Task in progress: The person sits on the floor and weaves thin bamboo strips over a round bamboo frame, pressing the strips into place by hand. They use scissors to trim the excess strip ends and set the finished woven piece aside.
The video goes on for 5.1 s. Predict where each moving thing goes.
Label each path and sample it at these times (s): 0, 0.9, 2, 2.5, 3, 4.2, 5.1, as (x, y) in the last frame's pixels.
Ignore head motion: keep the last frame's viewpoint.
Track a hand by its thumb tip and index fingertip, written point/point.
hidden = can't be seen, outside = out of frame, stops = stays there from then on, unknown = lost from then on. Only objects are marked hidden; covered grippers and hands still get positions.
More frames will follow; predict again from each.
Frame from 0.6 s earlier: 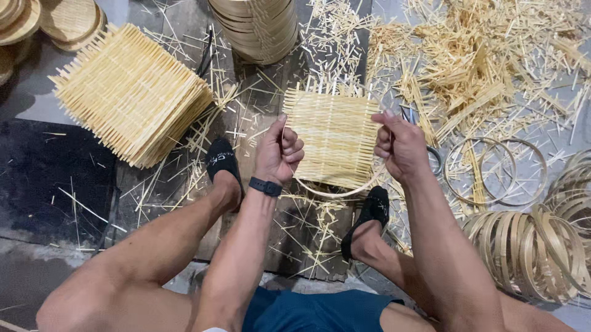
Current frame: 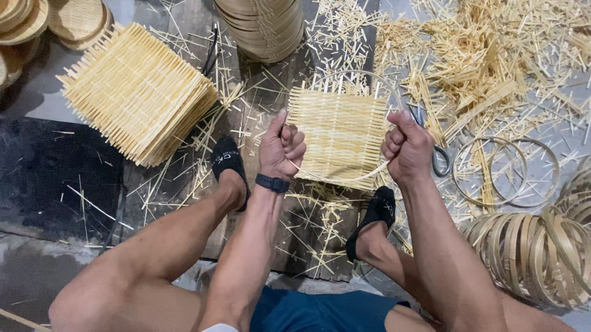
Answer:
round bamboo hoop: (342, 127) (375, 193) (342, 155) (344, 164) (343, 153) (328, 146) (329, 149)
left hand: (284, 109)/(282, 131) (312, 109)/(323, 159) (294, 106)/(289, 125) (309, 124)/(302, 142) (299, 121)/(296, 141) (292, 138)/(289, 130) (296, 138)/(293, 134)
right hand: (409, 111)/(392, 119) (336, 152)/(345, 154) (405, 111)/(394, 131) (391, 119)/(404, 141) (408, 119)/(412, 142) (366, 148)/(372, 144) (364, 148)/(370, 146)

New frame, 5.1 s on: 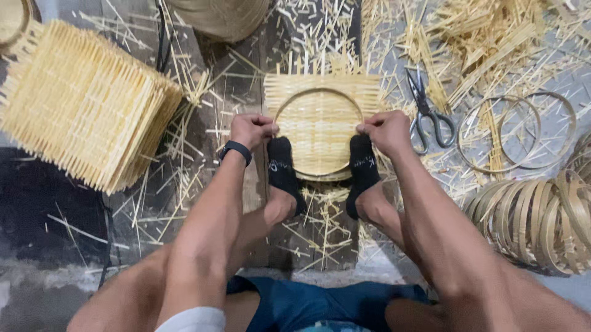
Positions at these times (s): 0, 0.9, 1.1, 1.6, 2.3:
left hand: (280, 124)/(276, 120) (320, 88)/(322, 86) (323, 83)/(324, 82) (325, 83)/(316, 99) (318, 81)/(301, 101)
right hand: (358, 127)/(365, 122) (298, 171)/(295, 147) (318, 130)/(317, 109) (342, 89)/(344, 101) (347, 91)/(347, 110)

